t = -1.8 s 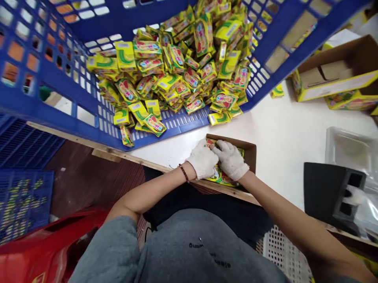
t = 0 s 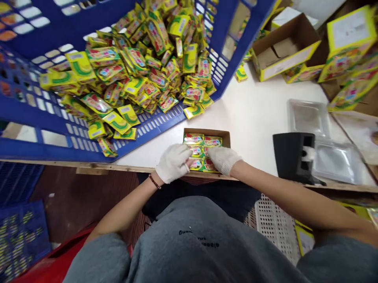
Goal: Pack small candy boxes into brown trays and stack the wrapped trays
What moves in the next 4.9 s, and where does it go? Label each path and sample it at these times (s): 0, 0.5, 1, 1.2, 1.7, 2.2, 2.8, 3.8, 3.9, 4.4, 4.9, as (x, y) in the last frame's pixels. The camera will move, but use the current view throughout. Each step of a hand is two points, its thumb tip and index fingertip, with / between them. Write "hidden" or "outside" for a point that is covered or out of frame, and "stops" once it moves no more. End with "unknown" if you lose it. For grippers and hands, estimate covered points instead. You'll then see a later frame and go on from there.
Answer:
yellow candy box: (116, 123) (109, 120) (196, 143) (213, 146) (210, 161) (212, 165) stops
yellow candy box: hidden hidden hidden hidden hidden hidden (142, 121) (153, 128) (154, 128) (192, 136) (190, 162)
left hand: (193, 159)/(190, 158) (143, 112)/(124, 106) (199, 152)/(201, 133) (187, 140)/(186, 131) (137, 132)/(125, 122) (146, 128)/(146, 120) (193, 140)/(196, 130) (156, 135)/(153, 124) (157, 135)/(155, 126) (190, 153)/(188, 125) (147, 132)/(144, 127)
right hand: (209, 160)/(210, 159) (207, 166)/(208, 167) (199, 148)/(196, 149) (216, 144)/(213, 142) (208, 150)/(206, 146) (207, 151)/(206, 149) (209, 135)/(202, 128) unknown

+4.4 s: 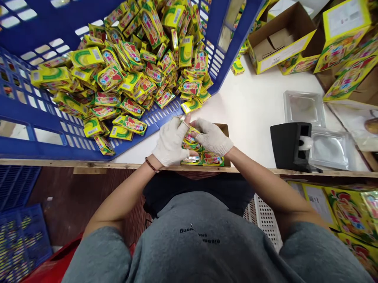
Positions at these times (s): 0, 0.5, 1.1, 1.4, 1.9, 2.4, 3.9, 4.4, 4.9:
yellow candy box: (191, 130) (190, 157) stops
yellow candy box: (131, 124) (137, 125) (189, 135) (190, 145) stops
yellow candy box: hidden hidden (127, 125) (130, 127) (165, 129) (193, 126) (186, 134) (189, 131) (189, 131)
yellow candy box: (121, 133) (121, 133) (121, 133) (121, 133) (121, 133) (121, 133) (166, 142) (166, 131) (210, 157)
left hand: (190, 148)/(187, 119) (145, 129)/(142, 124) (174, 136)/(174, 122) (144, 133)/(128, 120) (168, 139)/(164, 122) (187, 129)/(198, 125) (156, 139)/(155, 135) (165, 141)/(165, 125) (201, 167)/(194, 163)
right hand: (191, 134)/(189, 128) (193, 157)/(192, 155) (194, 136)/(191, 133) (196, 141)/(192, 141) (191, 137)/(189, 123) (200, 128)/(197, 121) (190, 152)/(187, 140) (199, 133)/(195, 122) (211, 152)/(207, 154)

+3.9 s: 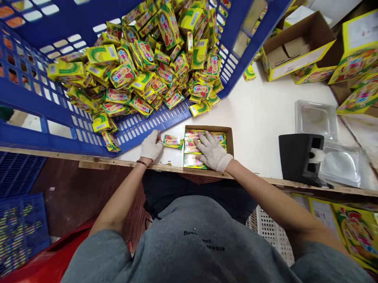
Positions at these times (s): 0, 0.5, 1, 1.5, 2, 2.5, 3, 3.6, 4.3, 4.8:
yellow candy box: (172, 141) (173, 131) (217, 160) stops
yellow candy box: (141, 106) (141, 106) (141, 106) (144, 107) (147, 107) (216, 141) (214, 148) stops
yellow candy box: (174, 99) (174, 99) (174, 99) (174, 99) (174, 99) (174, 99) (176, 96) (178, 93) (222, 132) (226, 133)
left hand: (161, 138)/(161, 133) (172, 141)/(173, 125) (207, 170)/(199, 166) unknown
right hand: (195, 154)/(193, 141) (207, 135)/(203, 123) (216, 155)/(213, 157) (213, 158)/(210, 156) (210, 157)/(209, 158) (218, 139)/(216, 140) (212, 145)/(210, 144) (213, 144)/(208, 143) (228, 126)/(224, 124) (226, 129)/(219, 129)

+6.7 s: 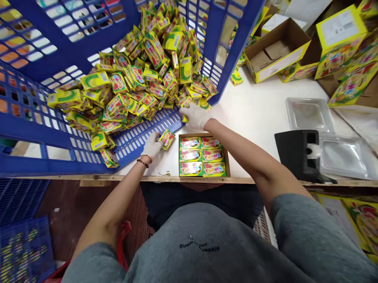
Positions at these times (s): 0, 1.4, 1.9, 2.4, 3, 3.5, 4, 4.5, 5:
yellow candy box: (167, 140) (191, 143) (190, 155) (189, 171) stops
yellow candy box: (187, 117) (193, 127) (194, 126) (192, 133) (189, 142) stops
yellow candy box: hidden hidden hidden hidden hidden hidden (141, 121) (209, 152) (211, 169)
yellow candy box: hidden hidden hidden hidden hidden hidden hidden (157, 142) (167, 144)
left hand: (168, 140)/(162, 135) (184, 142)/(182, 142) (190, 126)/(191, 118) unknown
right hand: (188, 123)/(182, 112) (197, 142)/(190, 135) (192, 150)/(191, 153) (204, 130)/(206, 124) (194, 139)/(191, 138) (189, 159)/(185, 140) (188, 153)/(184, 140) (211, 151)/(201, 145) (211, 165)/(209, 161)

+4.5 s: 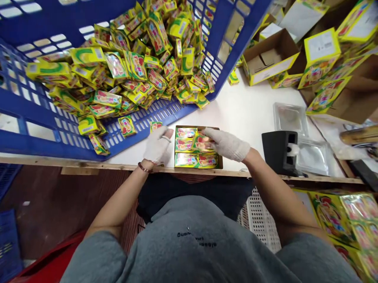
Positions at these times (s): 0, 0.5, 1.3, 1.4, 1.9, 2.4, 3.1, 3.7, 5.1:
yellow candy box: (205, 143) (205, 160) (208, 160) (208, 160) (208, 160) (208, 160) (208, 160) (208, 160) hidden
yellow candy box: (156, 127) (162, 134) (195, 137) (197, 137) (211, 140) (204, 146) (209, 146) stops
yellow candy box: (126, 126) (126, 126) (126, 126) (126, 126) (126, 126) (158, 128) (207, 132) (208, 135) (208, 135)
left hand: (173, 130)/(171, 135) (162, 136)/(159, 132) (187, 148)/(191, 130) (189, 147)/(191, 129) (171, 131)/(162, 121) unknown
right hand: (205, 143)/(196, 137) (204, 157)/(202, 154) (199, 129)/(201, 112) (200, 129)/(201, 113) (211, 138)/(205, 136) (204, 143)/(201, 141) (210, 130)/(207, 128) (226, 120)/(212, 122) (190, 133)/(185, 128)

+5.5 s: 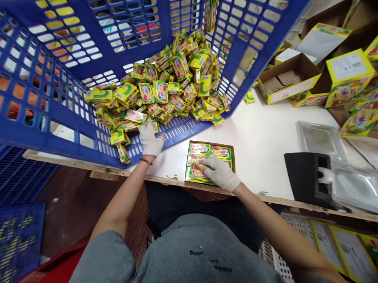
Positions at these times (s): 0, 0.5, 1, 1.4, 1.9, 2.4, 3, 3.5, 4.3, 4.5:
yellow candy box: (152, 126) (154, 130) (191, 147) (198, 159) (202, 159) stops
yellow candy box: (135, 116) (135, 116) (135, 116) (135, 116) (144, 117) (206, 146) (195, 148) (202, 146) stops
yellow candy box: hidden hidden hidden hidden hidden (144, 139) (144, 139) (155, 139) (219, 175) (215, 175)
left hand: (166, 136)/(160, 128) (155, 138)/(150, 134) (186, 144)/(185, 149) (164, 134)/(159, 125) (163, 119)/(151, 114) (204, 154)/(208, 144) (191, 145)/(191, 135) (162, 142)/(154, 132) (202, 152)/(201, 141) (179, 116)/(170, 110)
right hand: (199, 164)/(197, 165) (198, 174)/(192, 163) (202, 160)/(201, 143) (201, 151)/(198, 154) (205, 150)/(201, 147) (213, 145)/(211, 139) (189, 164)/(192, 146) (190, 162)/(191, 147) (216, 169)/(215, 171) (214, 171)/(211, 170)

